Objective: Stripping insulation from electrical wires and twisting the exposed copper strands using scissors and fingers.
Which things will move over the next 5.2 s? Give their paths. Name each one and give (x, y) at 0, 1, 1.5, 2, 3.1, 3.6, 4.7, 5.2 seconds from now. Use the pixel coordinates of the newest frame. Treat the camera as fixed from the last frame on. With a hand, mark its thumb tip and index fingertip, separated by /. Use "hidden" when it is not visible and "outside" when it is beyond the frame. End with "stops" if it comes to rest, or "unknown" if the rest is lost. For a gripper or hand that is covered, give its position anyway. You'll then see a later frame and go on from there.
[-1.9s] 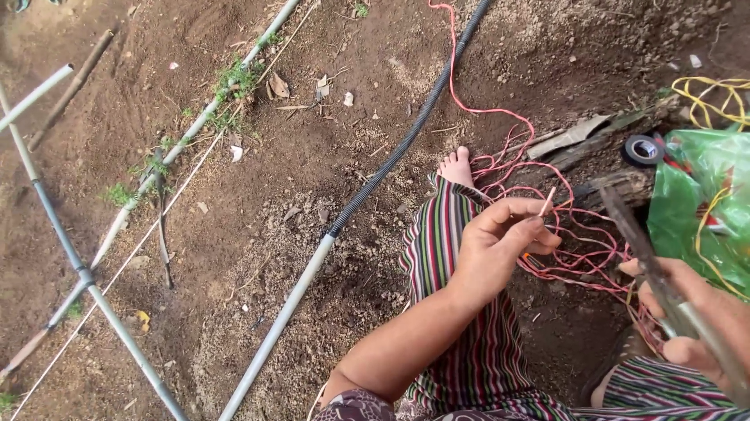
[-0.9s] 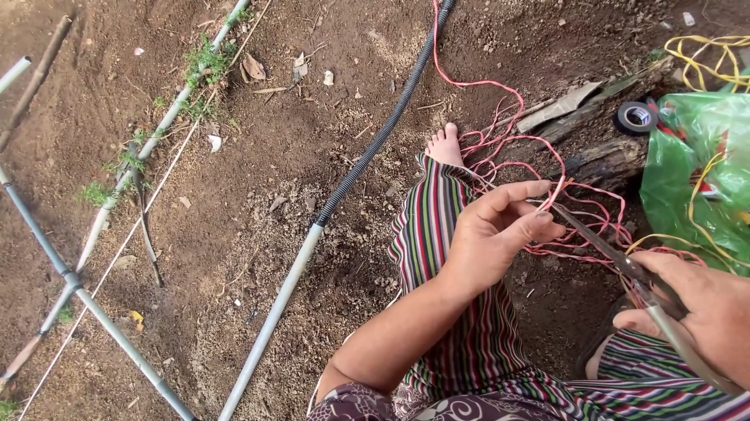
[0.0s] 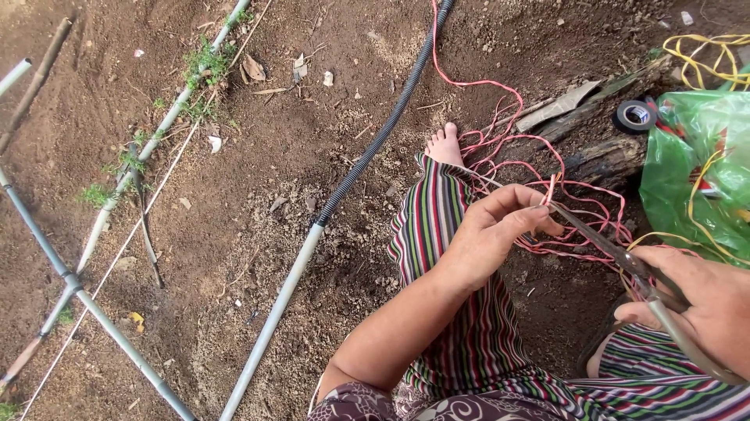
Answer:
large metal scissors: (633, 267) (620, 276) (613, 261) (616, 262) (618, 254) (613, 250) (624, 242) (624, 241)
pink electrical wire: (547, 200) (545, 205) (548, 207) (545, 204) (528, 195) (526, 192) (520, 192) (519, 190)
left hand: (542, 217)/(548, 210) (538, 219)/(540, 214) (539, 221)/(539, 218) (536, 217)/(537, 217) (523, 209)/(522, 208) (520, 205)/(521, 204) (517, 204)/(521, 200) (515, 203)/(518, 199)
right hand: (619, 318)/(634, 256) (596, 333)/(620, 256) (603, 310)/(619, 243) (601, 325)/(615, 247) (606, 298)/(621, 237) (613, 293)/(620, 235) (627, 285)/(630, 228) (631, 279)/(638, 225)

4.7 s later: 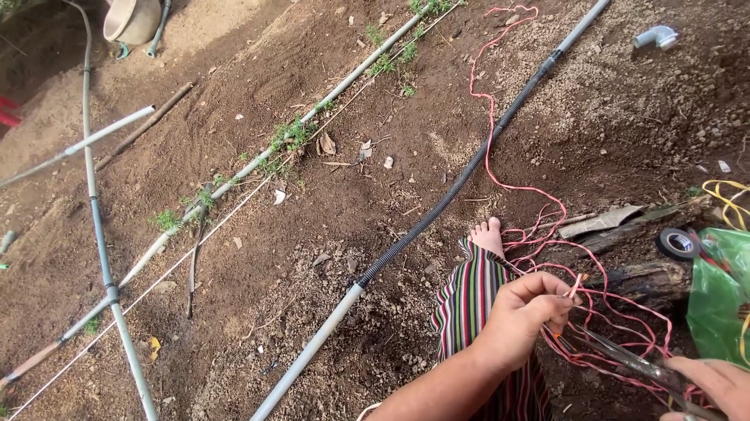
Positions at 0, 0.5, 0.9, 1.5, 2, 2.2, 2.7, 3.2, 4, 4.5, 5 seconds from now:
large metal scissors: (661, 377) (661, 376) (668, 377) (706, 386) (677, 389) (679, 394) (687, 402) (688, 406) (676, 410) (675, 405) (679, 411)
pink electrical wire: (571, 294) (570, 292) (570, 294) (583, 292) (601, 302) (604, 304) (610, 312) stops
left hand: (567, 304)/(571, 301) (565, 302)/(568, 300) (565, 304)/(569, 302) (579, 304)/(585, 300) (597, 314)/(594, 306) (601, 316)/(600, 309) (606, 324)/(601, 317) (602, 328)/(599, 321) stops
right hand: outside/(668, 363) (667, 420)/(677, 363) outside/(681, 363) outside/(701, 371) outside/(685, 372) outside/(690, 383) outside/(696, 390) outside/(699, 399) outside/(690, 401) outside/(684, 391) outside/(688, 414)

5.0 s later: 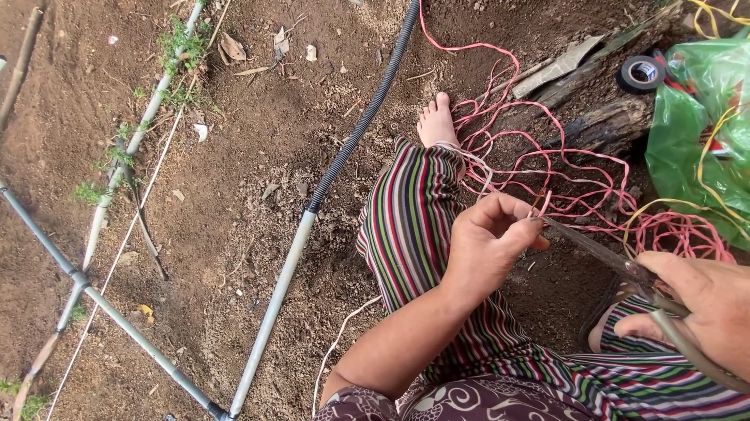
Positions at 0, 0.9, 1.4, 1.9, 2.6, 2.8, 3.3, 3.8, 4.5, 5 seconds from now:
large metal scissors: (633, 271) (642, 272) (635, 268) (647, 275) (670, 258) (664, 256) (647, 258) (634, 264) (635, 250) (631, 235)
pink electrical wire: (543, 212) (552, 202) (546, 206) (552, 227) (584, 187) (587, 191) (561, 190) (543, 196) (520, 176) (536, 188)
left hand: (538, 225)/(532, 223) (540, 204)/(537, 204) (535, 216)/(534, 222) (542, 232)/(542, 245) (563, 194)/(563, 182) (571, 196)/(574, 188) (541, 193)/(542, 209) (533, 196)/(532, 213) (514, 184)/(528, 180) (531, 199)/(539, 198)
right hand: (621, 328)/(642, 271) (652, 291)/(647, 275) (648, 288)/(641, 266) (657, 295)/(651, 275) (676, 281)/(670, 253) (671, 282)/(666, 259) (661, 287)/(660, 258) (655, 296)/(652, 272) (626, 290)/(606, 248) (612, 269)/(658, 215)

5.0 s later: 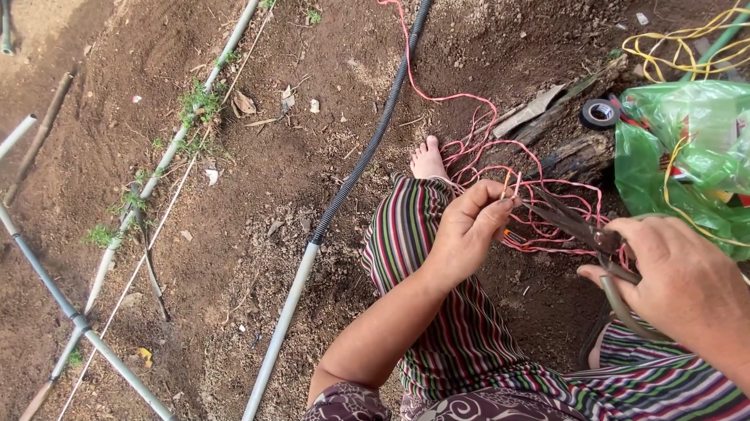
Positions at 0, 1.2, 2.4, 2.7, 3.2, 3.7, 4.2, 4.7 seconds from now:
large metal scissors: (602, 241) (602, 258) (598, 247) (599, 245) (598, 247) (593, 242) (617, 252) (593, 271)
pink electrical wire: (512, 195) (520, 204) (510, 199) (511, 198) (511, 197) (533, 219) (498, 200) (509, 208)
left hand: (508, 205)/(516, 204) (513, 213)/(522, 214) (506, 210)/(516, 208) (506, 209)/(517, 210) (508, 209)/(516, 208) (524, 229)/(531, 228) (496, 208)/(506, 204) (501, 217)/(515, 215)
right hand: (589, 273)/(622, 222) (594, 292)/(604, 238) (590, 284)/(612, 223) (588, 284)/(608, 225) (590, 284)/(608, 222) (583, 271)/(610, 217) (600, 304)/(608, 229) (589, 313)/(580, 256)

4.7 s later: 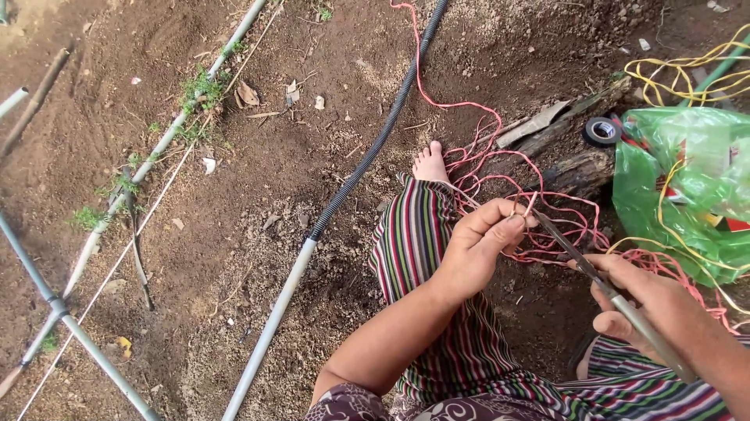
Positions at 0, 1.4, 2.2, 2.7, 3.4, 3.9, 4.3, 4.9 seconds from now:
large metal scissors: (598, 281) (630, 275) (597, 277) (600, 278) (603, 275) (595, 272) stops
left hand: (517, 222)/(531, 221) (515, 216)/(521, 212) (521, 217)/(517, 211) (523, 223)/(529, 198) (519, 224)/(520, 219) stops
right hand: (593, 321)/(583, 266) (610, 330)/(622, 258) (582, 321)/(601, 261) (590, 315)/(605, 263) (591, 330)/(610, 261) (584, 341)/(603, 262) (582, 344)/(599, 258) (581, 330)/(601, 259)

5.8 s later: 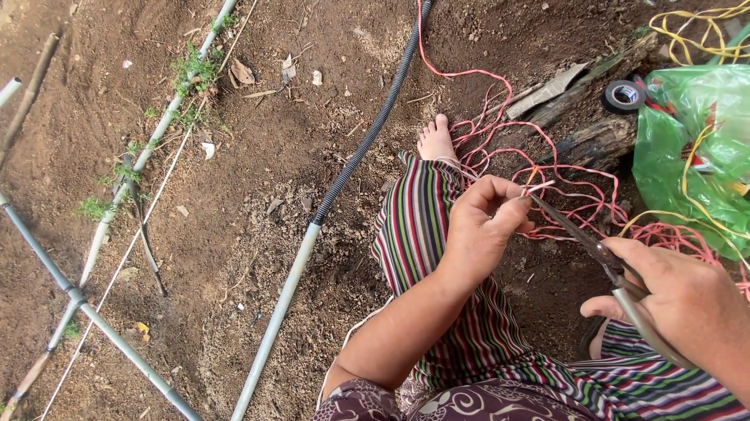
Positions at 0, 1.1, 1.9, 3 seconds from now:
large metal scissors: (605, 255) (609, 259) (606, 266) (721, 240)
pink electrical wire: (527, 191) (534, 192) (528, 203) (492, 174)
left hand: (524, 204)/(521, 202) (529, 203)/(533, 206) (517, 202)/(522, 204) (487, 186)/(494, 183)
right hand: (588, 314)/(612, 244) (614, 277)/(618, 259) (624, 293)/(615, 259) (687, 269)/(689, 237)

